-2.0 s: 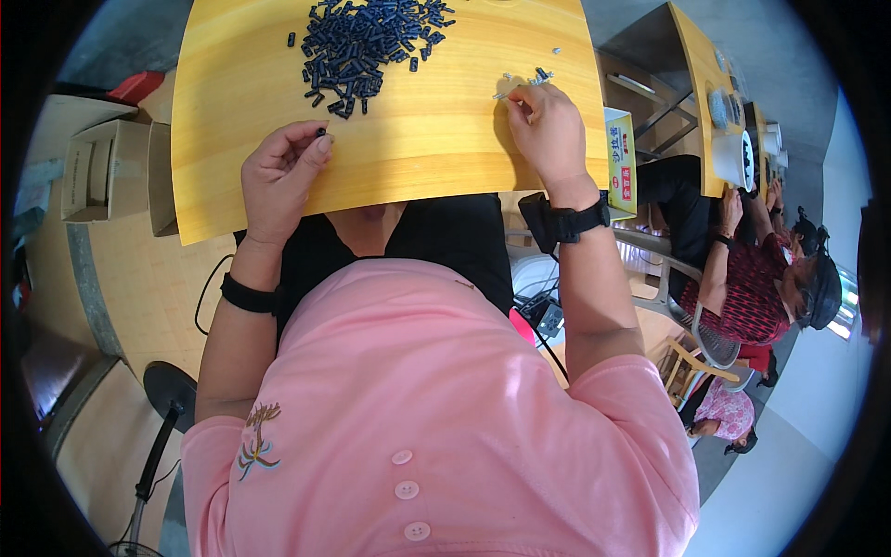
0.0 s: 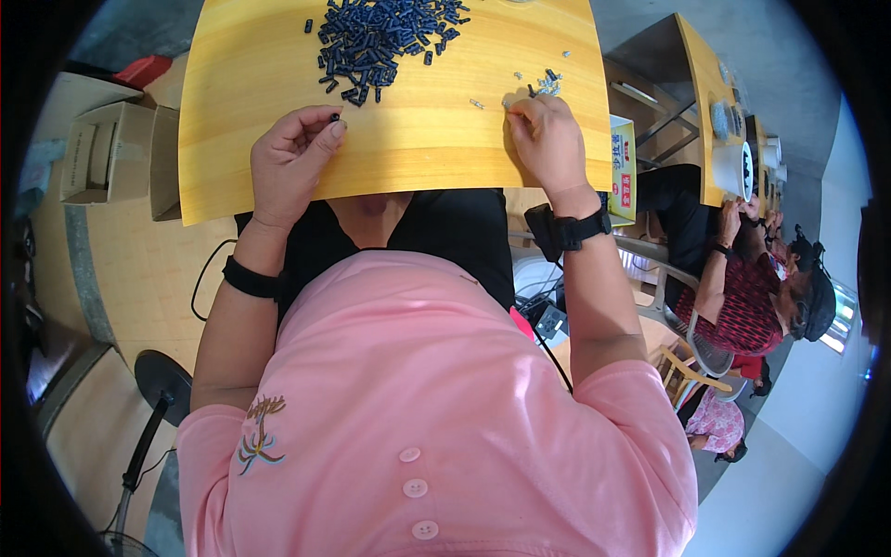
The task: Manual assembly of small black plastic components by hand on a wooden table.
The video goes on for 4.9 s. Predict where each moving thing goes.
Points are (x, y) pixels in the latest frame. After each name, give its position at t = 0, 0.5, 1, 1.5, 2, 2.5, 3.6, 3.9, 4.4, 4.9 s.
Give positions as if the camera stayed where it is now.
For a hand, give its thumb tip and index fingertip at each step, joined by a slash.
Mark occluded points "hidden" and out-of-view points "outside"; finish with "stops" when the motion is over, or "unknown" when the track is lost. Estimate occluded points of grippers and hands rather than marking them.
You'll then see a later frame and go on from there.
small black plastic sleeve: (334, 118) (336, 117) (339, 115) (407, 119) (401, 119) (408, 123) stops
tiny tangled silver springs: (476, 103) (476, 103) (473, 103) (427, 134) (421, 129) (424, 132) (426, 139) (423, 131) stops
left hand: (337, 128)/(339, 111) (338, 127)/(338, 110) (341, 125)/(342, 109) (411, 133)/(412, 116) (403, 126)/(406, 120) (407, 129)/(414, 126) (413, 138)/(405, 124) (418, 135)/(409, 121) stops
right hand: (517, 115)/(518, 111) (493, 110)/(496, 107) (485, 110)/(488, 107) (437, 136)/(433, 132) (432, 137)/(432, 127) (435, 139)/(432, 130) (439, 151)/(442, 144) (438, 143)/(441, 139) (437, 136)/(439, 130) (437, 139)/(445, 137)

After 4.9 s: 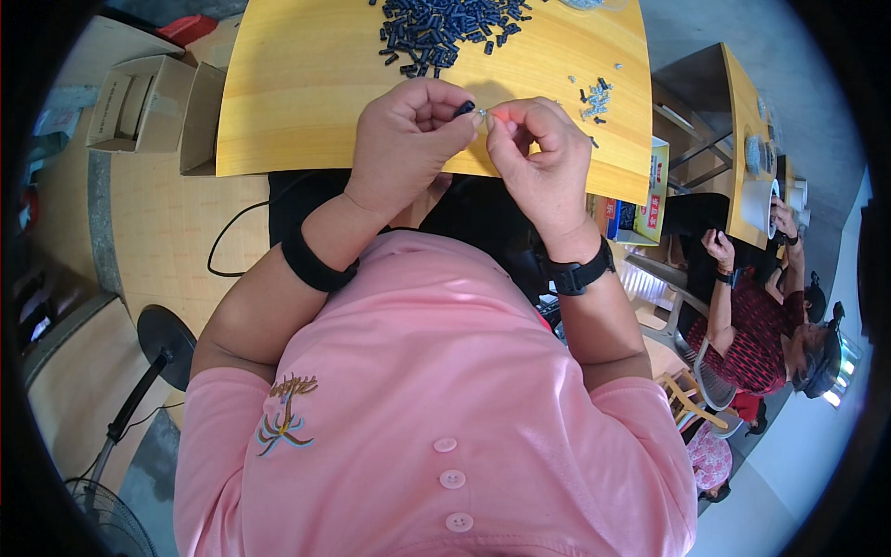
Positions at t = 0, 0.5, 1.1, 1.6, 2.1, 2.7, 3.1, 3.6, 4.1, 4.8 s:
left hand: (475, 123)/(468, 100) (474, 114)/(464, 97) (470, 117)/(461, 101) (466, 118)/(455, 102) (463, 121)/(459, 109) (466, 127)/(461, 101) (467, 135)/(462, 112) (467, 128)/(463, 114) (465, 127)/(467, 106) (457, 119)/(476, 115)
right hand: (492, 126)/(500, 125) (492, 122)/(501, 124) (490, 128)/(496, 129) (479, 126)/(487, 124) stops

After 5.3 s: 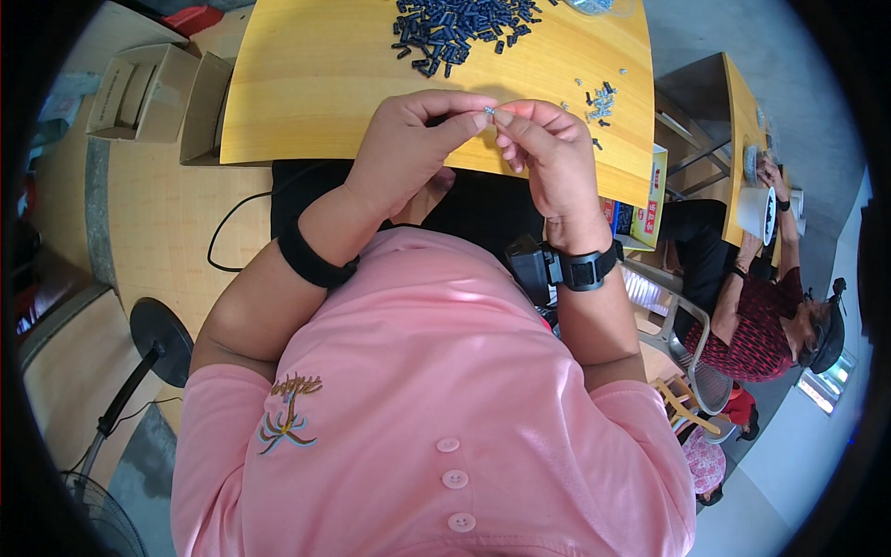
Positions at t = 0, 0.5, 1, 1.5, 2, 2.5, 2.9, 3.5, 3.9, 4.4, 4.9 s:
tiny tangled silver springs: (489, 111) (490, 117) (489, 111) (492, 115) (494, 118) (494, 103) (496, 79) (501, 92) (497, 108) stops
left hand: (480, 118)/(485, 108) (480, 126)/(479, 113) (479, 122)/(479, 110) (483, 124)/(486, 106) (480, 129)/(482, 114) (485, 111)/(488, 97) (488, 85)/(502, 69) (488, 97)/(498, 86) (485, 115)/(490, 103) (473, 117)/(475, 112) (480, 115)/(477, 109)
right hand: (502, 114)/(494, 114) (499, 116)/(496, 116) (497, 119)/(500, 116) (500, 121)/(499, 116) (504, 116)/(501, 116) (509, 105)/(498, 104) (513, 78)/(506, 82) (516, 91)/(507, 90) (513, 115)/(502, 111) (496, 115)/(491, 114) (501, 109)/(496, 109)

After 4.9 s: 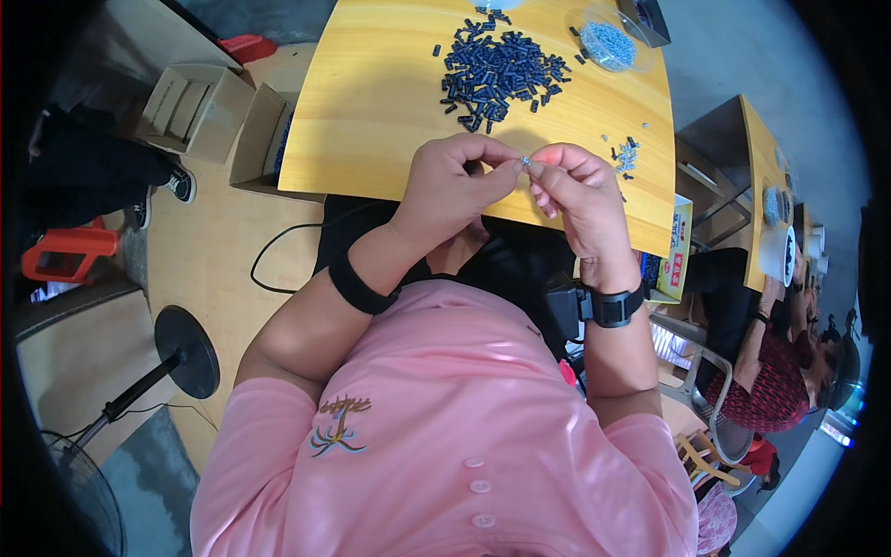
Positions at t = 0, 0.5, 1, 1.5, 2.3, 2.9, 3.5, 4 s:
right hand: (533, 165)/(529, 165) (528, 171)/(528, 171) (537, 171)/(542, 170) (537, 172)/(539, 170) (532, 175)/(536, 175) (533, 188)/(535, 177) (529, 189)/(531, 181) (525, 185)/(530, 180)

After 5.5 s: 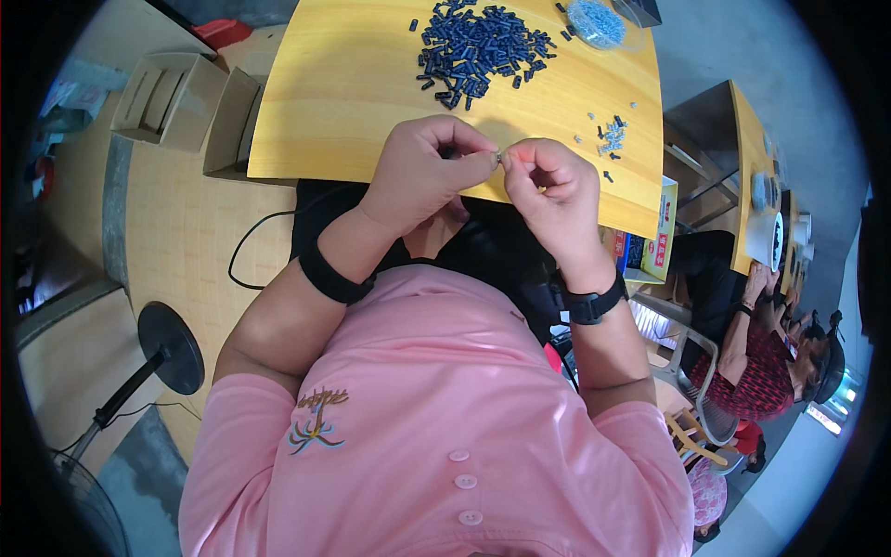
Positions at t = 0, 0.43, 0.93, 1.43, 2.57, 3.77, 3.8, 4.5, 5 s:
tiny tangled silver springs: (498, 157) (493, 150) (496, 156) (495, 139) (496, 145) (496, 143) (496, 141) (492, 135) (488, 134)
left hand: (490, 163)/(484, 156) (488, 160)/(484, 160) (487, 161)/(482, 155) (488, 149)/(486, 148) (488, 152)/(483, 152) (484, 146)/(488, 142) (484, 146)/(489, 141) (481, 140)/(485, 133) (480, 139)/(482, 136)
right hand: (506, 168)/(508, 170) (502, 164)/(507, 160) (501, 164)/(505, 170) (505, 150)/(513, 152) (502, 147)/(498, 156) (498, 151)/(494, 149) (498, 150)/(493, 149) (495, 142)/(490, 141) (497, 134)/(487, 140)

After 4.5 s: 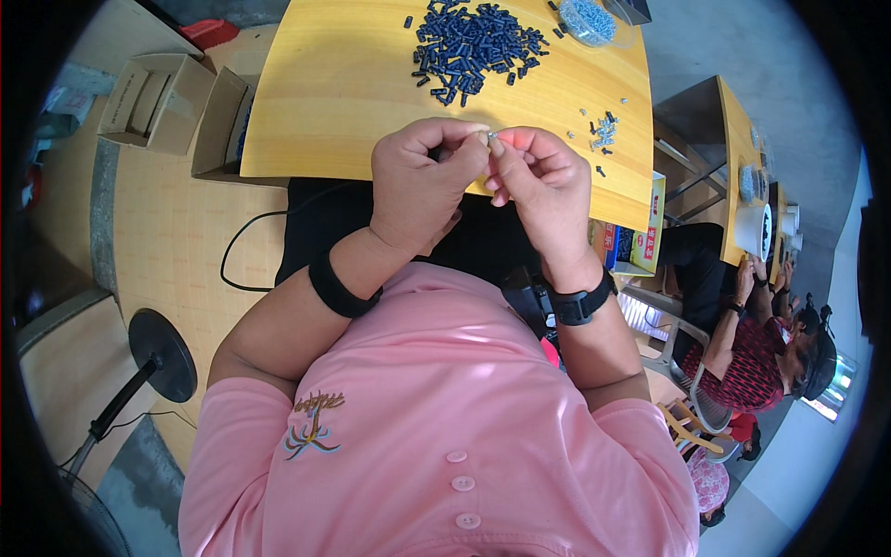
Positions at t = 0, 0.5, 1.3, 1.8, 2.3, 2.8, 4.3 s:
small black plastic sleeve: (436, 152) (434, 149) (453, 148) (463, 148) hidden hidden hidden
tiny tangled silver springs: (490, 136) (487, 135) (507, 154) (507, 165) (506, 156) (499, 157) (510, 149)
left hand: (479, 141)/(482, 134) (478, 140)/(480, 137) (500, 158)/(497, 156) (503, 167)/(497, 162) (497, 150)/(496, 152) (498, 165)/(486, 154) (502, 156)/(501, 153)
right hand: (494, 144)/(488, 143) (496, 136)/(486, 142) (516, 161)/(515, 160) (517, 167)/(519, 168) (519, 160)/(518, 161) (518, 163)/(522, 164) (516, 158)/(512, 148)

